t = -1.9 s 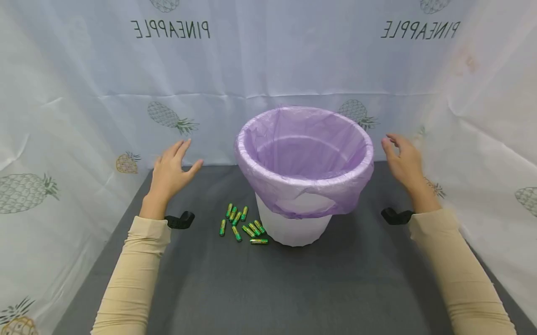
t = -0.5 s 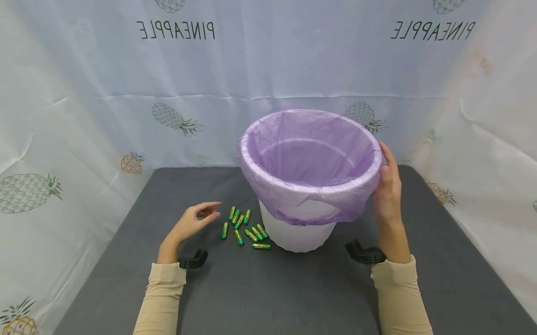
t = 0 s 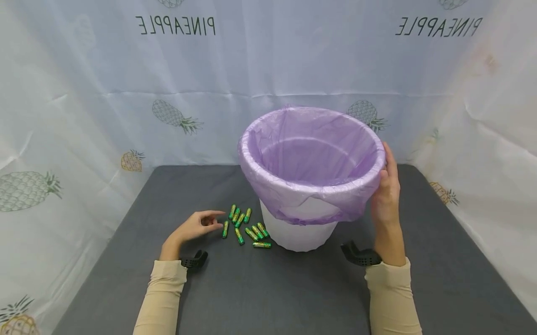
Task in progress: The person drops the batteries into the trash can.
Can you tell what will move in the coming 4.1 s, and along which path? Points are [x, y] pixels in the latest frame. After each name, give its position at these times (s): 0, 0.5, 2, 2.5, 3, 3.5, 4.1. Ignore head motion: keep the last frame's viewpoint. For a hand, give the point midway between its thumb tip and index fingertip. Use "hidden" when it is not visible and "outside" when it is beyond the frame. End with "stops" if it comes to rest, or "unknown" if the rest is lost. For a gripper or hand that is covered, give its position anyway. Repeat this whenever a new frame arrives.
green and yellow battery: [226, 229] [225, 228] [224, 218] [229, 205] [226, 190] [228, 180] [228, 158]
left hand: [220, 224] [224, 233] [224, 222] [227, 210] [225, 195] [226, 184] [228, 162]

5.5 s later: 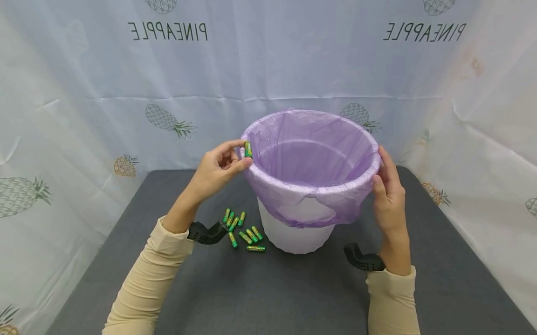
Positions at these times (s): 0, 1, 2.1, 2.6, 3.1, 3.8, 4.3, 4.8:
left hand: [249, 152] [231, 161] [225, 199] [222, 211] [225, 219] [224, 220] [225, 222] [223, 216]

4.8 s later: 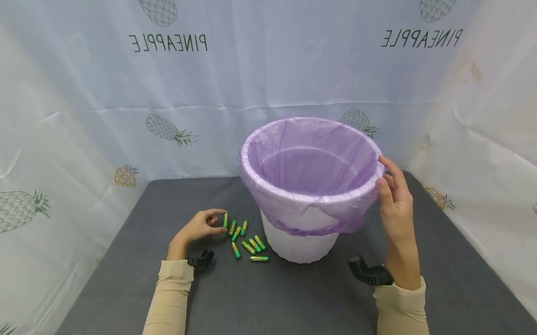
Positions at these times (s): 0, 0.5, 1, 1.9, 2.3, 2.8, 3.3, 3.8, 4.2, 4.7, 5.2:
green and yellow battery: [226, 221] [226, 211] [228, 208] [227, 193] [228, 185] [230, 169] [238, 156] [253, 156] [252, 158] hidden hidden
left hand: [225, 224] [227, 216] [229, 214] [228, 199] [228, 192] [230, 176] [238, 162] [252, 162] [254, 163] [251, 162] [234, 176]

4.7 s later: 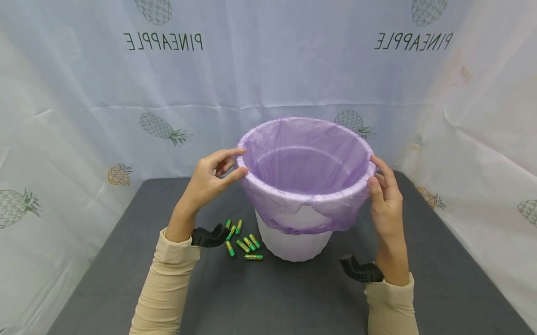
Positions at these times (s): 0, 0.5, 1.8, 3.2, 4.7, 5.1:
left hand: [246, 162] [229, 176] [224, 202] [226, 224] stops

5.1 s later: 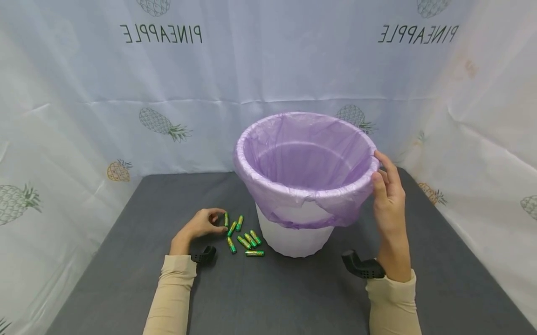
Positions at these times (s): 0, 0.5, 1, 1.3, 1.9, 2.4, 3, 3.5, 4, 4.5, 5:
green and yellow battery: [226, 220] [227, 210] [226, 199] [225, 194] [224, 182] [228, 169] [242, 157] [247, 157] hidden hidden hidden
left hand: [224, 223] [226, 214] [226, 204] [225, 200] [222, 186] [226, 174] [242, 160] [248, 158] [247, 161] [232, 172] [225, 193]

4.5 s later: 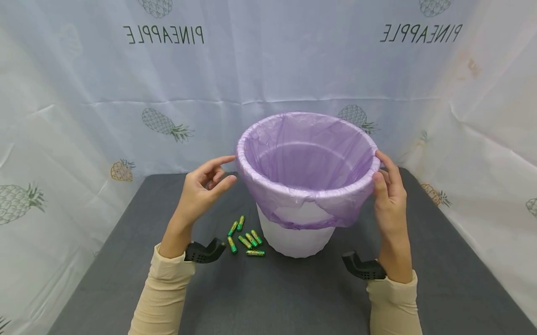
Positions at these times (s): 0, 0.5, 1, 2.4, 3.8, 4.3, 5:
green and yellow battery: [232, 228] [232, 228] [232, 228] [232, 228] [226, 220] [220, 209] [215, 200]
left hand: [232, 172] [225, 193] [223, 203] [232, 228] [221, 225] [217, 215] [212, 207]

